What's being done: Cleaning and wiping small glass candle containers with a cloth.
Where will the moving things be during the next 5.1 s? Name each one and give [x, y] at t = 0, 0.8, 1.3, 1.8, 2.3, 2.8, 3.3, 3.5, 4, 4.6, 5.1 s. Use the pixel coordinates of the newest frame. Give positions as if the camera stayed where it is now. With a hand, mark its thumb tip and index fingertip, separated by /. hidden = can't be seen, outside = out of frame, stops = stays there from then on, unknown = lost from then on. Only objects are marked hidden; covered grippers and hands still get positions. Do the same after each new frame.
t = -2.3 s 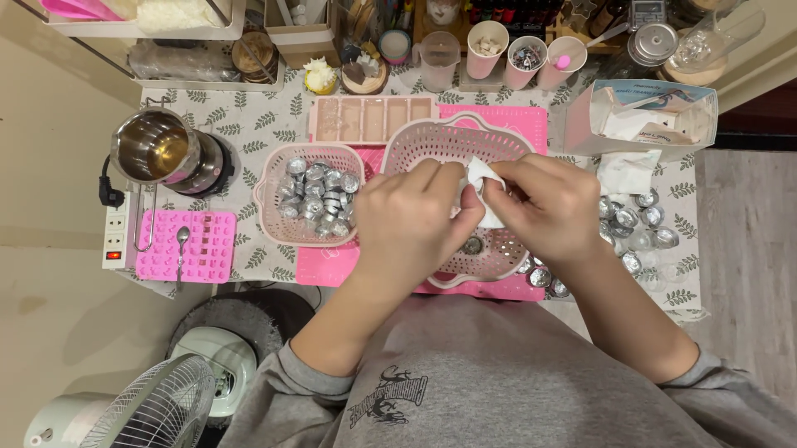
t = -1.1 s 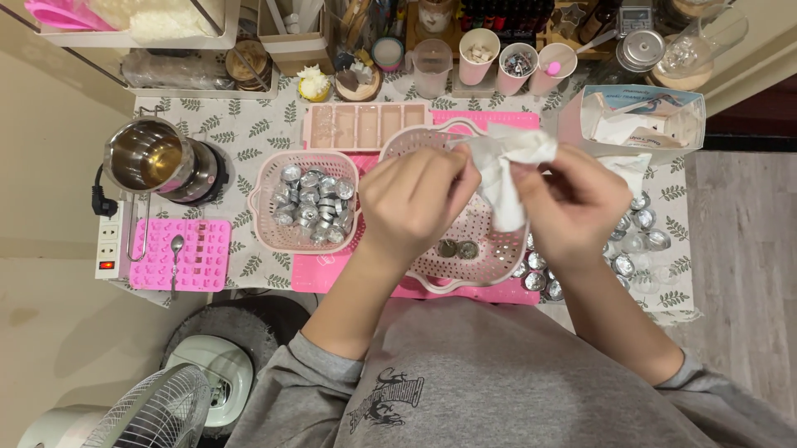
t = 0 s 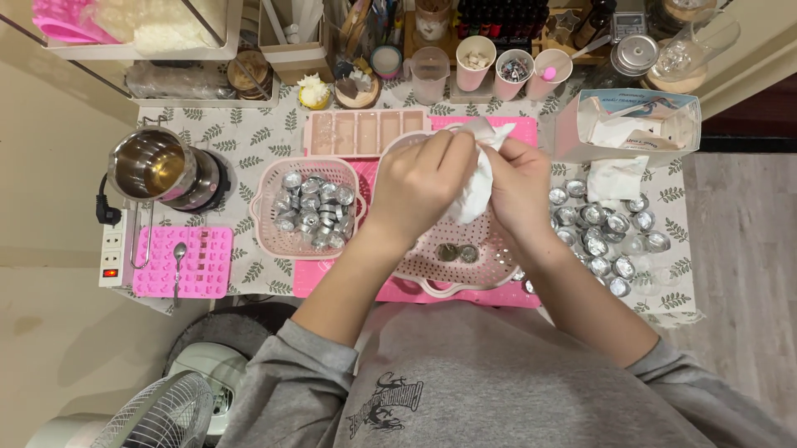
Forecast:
white wiping cloth: [477, 174] [496, 185] [478, 193] [492, 183] [501, 203] [496, 241] [501, 198] [497, 222] [537, 234] [566, 231] [504, 208]
small clear glass candle container: [466, 133] [468, 151] [460, 189] hidden hidden hidden hidden hidden [463, 198] [474, 212] [477, 199]
left hand: [466, 151]/[460, 143] [477, 169]/[471, 169] [469, 197]/[452, 166] [482, 165]/[471, 168] [492, 187]/[472, 184] [496, 203]/[475, 181] [493, 176]/[475, 186] [490, 197]/[470, 187] [444, 185]/[469, 178] [439, 174]/[497, 218] [449, 166]/[498, 202]
right hand: [483, 144]/[472, 142] [490, 177]/[491, 162] [478, 183]/[468, 166] [498, 179]/[491, 162] [508, 190]/[493, 169] [482, 208]/[476, 214] [505, 187]/[490, 169] [491, 197]/[488, 198] [505, 219]/[493, 223] [544, 207]/[573, 202] [487, 238]/[483, 212]

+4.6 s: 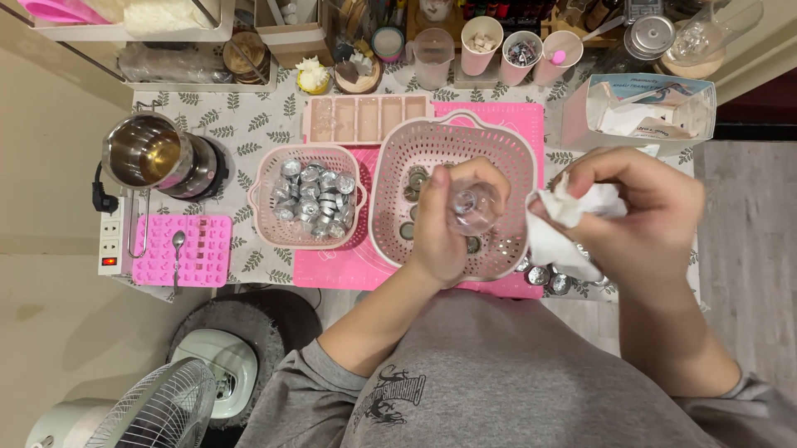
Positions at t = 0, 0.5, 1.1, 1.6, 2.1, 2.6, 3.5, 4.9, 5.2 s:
white wiping cloth: [567, 224] [502, 201] [493, 214] [470, 219] [471, 219] [489, 220] [507, 238] [490, 257] [492, 261]
small clear glass candle container: [472, 205] [476, 191] [469, 189] [460, 194] [451, 198] [456, 202] [448, 191] [470, 194] [463, 195]
left hand: [434, 166]/[496, 211] [445, 157]/[497, 194] [441, 155]/[487, 190] [434, 154]/[467, 187] [433, 154]/[468, 185] [446, 158]/[475, 197] [424, 156]/[467, 189] [447, 180]/[483, 185] [446, 176]/[478, 186]
right hand: [544, 200]/[574, 194] [485, 232]/[481, 205] [501, 229]/[479, 203] [482, 229]/[454, 190] [482, 229]/[453, 189] [502, 236]/[473, 193] [497, 219]/[468, 189] [490, 237]/[475, 203] [486, 237]/[464, 211]

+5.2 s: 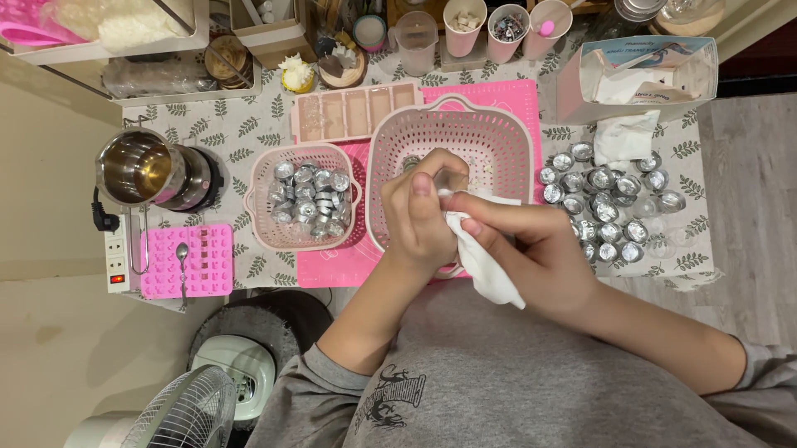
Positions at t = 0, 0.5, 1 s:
white wiping cloth: [483, 254] [537, 222] [474, 237]
small clear glass candle container: [446, 189] [428, 192] [435, 199]
left hand: [424, 173]/[461, 178] [387, 162]/[451, 188] [402, 161]/[470, 196]
right hand: [474, 230]/[450, 205] [514, 196]/[480, 190] [476, 227]/[452, 196]

